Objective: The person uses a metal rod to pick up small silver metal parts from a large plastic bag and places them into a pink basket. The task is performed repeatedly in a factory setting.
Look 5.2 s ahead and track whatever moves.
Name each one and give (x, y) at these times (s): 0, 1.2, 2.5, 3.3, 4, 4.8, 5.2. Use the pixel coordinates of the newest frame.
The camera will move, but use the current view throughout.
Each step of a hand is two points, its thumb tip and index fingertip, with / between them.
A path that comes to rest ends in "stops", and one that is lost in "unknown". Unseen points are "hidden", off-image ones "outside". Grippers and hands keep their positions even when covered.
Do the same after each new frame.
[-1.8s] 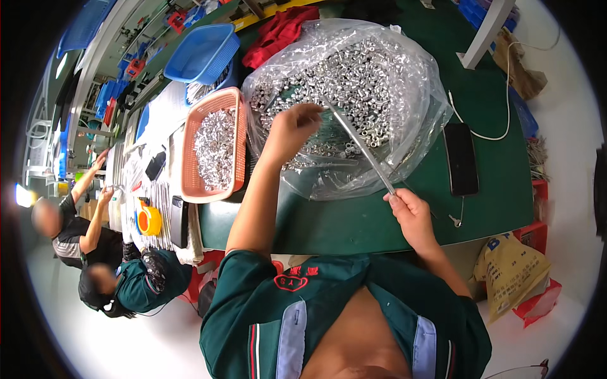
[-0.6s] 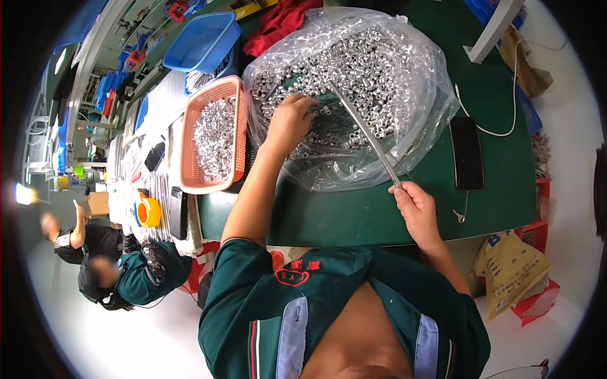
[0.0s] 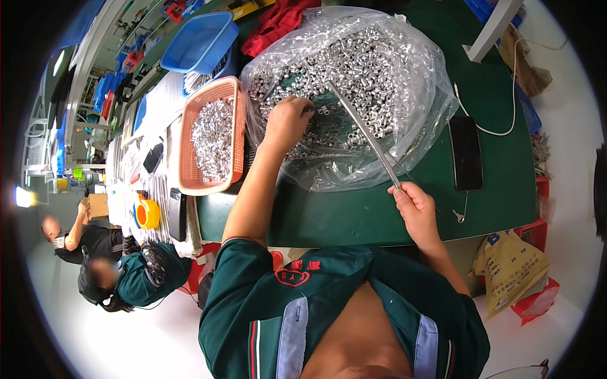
thin metal rod: hidden (366, 136) (364, 137) (367, 135) (353, 144) (352, 150) (341, 149)
left hand: (311, 114)/(311, 105) (312, 101)/(313, 101) (318, 106)/(316, 97) (330, 116)/(330, 106) (290, 95)/(292, 88) (302, 113)/(302, 105) (290, 115)/(292, 95)

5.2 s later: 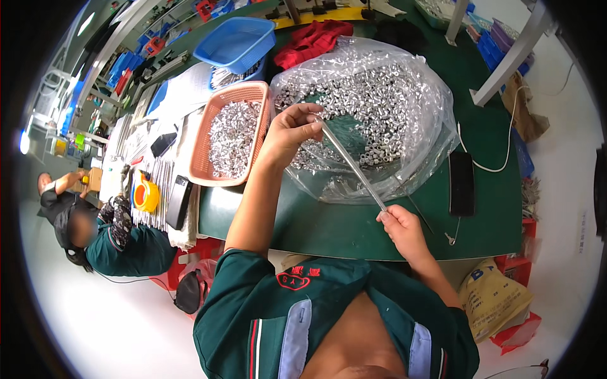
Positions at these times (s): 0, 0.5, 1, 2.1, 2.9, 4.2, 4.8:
thin metal rod: (354, 166) (264, 131) (358, 142) (401, 150) (400, 148) (399, 148) (382, 154)
left hand: (318, 125)/(320, 109) (283, 142)/(302, 149) (232, 107)/(257, 111) (343, 137)/(346, 128) (345, 131)/(349, 121) (344, 124)/(346, 118) (349, 136)/(350, 127)
right hand: (382, 214)/(379, 221) (287, 164)/(289, 173) (382, 209)/(376, 212) (403, 213)/(398, 217) stops

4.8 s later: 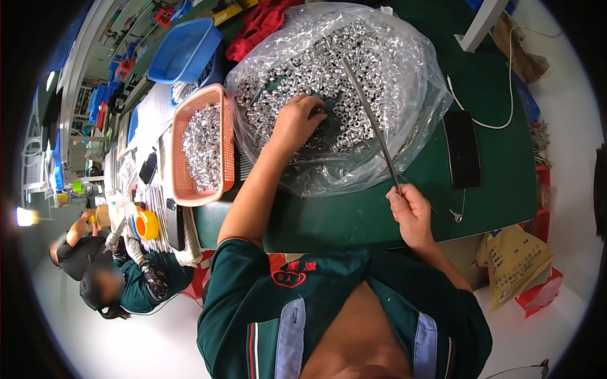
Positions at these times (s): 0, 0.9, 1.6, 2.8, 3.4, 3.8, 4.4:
thin metal rod: (361, 131) (333, 146) (356, 139) (356, 128) stops
left hand: (322, 116)/(321, 105) (267, 107)/(278, 103) (321, 140)/(321, 126) (325, 138)/(323, 129) (312, 133)/(309, 124) (310, 132)/(311, 128) (333, 151)/(332, 142)

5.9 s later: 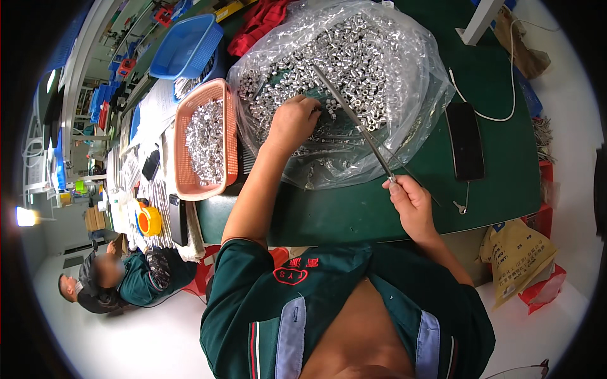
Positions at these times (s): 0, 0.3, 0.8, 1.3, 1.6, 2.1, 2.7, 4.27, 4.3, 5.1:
thin metal rod: (358, 123) (357, 121) (333, 139) (331, 149) (330, 145) (361, 119) (359, 122) (341, 132) stops
left hand: (316, 113)/(318, 105) (314, 110)/(314, 102) (270, 104)/(278, 97) (273, 114)/(276, 112) (335, 154)/(337, 145) (321, 111)/(319, 101) (326, 113)/(325, 104) (270, 87)/(276, 87) (269, 87)/(275, 87) (279, 93)/(278, 92)

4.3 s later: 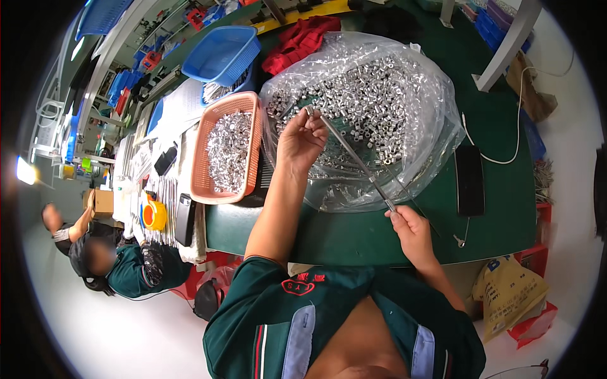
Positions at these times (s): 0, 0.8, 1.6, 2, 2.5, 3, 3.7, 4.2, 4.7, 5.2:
thin metal rod: (358, 162) (357, 165) (378, 154) (376, 155) (376, 155) (374, 155) (354, 167) (354, 170) (378, 152) (376, 154)
left hand: (300, 110)/(306, 111) (310, 118)/(309, 116) (349, 136)/(352, 128) (349, 138)/(350, 129) (344, 131)/(345, 121) (343, 137)/(342, 129) (302, 120)/(311, 117) (346, 167)/(348, 162) (355, 142)/(356, 131) (340, 140)/(341, 130)

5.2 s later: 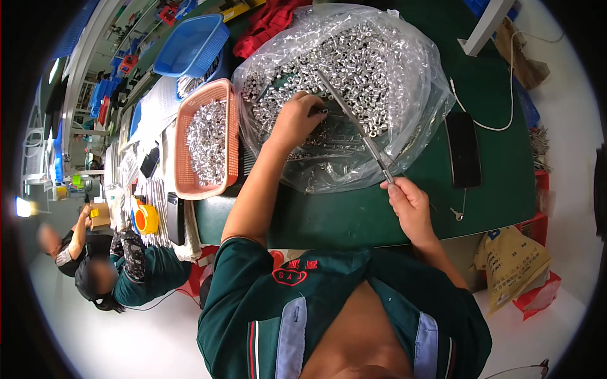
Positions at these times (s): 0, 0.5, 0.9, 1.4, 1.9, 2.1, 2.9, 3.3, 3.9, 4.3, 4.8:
thin metal rod: (360, 128) (359, 127) (359, 128) (358, 127) (358, 127) (358, 128) (333, 151) (351, 134) (359, 127) stops
left hand: (321, 116)/(321, 105) (314, 116)/(314, 108) (310, 105)/(311, 99) (310, 106)/(308, 98) (328, 114)/(325, 107) (327, 113)/(324, 106) (277, 114)/(280, 112) (350, 157)/(355, 142) (331, 102)/(332, 90) (316, 118)/(316, 105) (316, 115)/(316, 104)

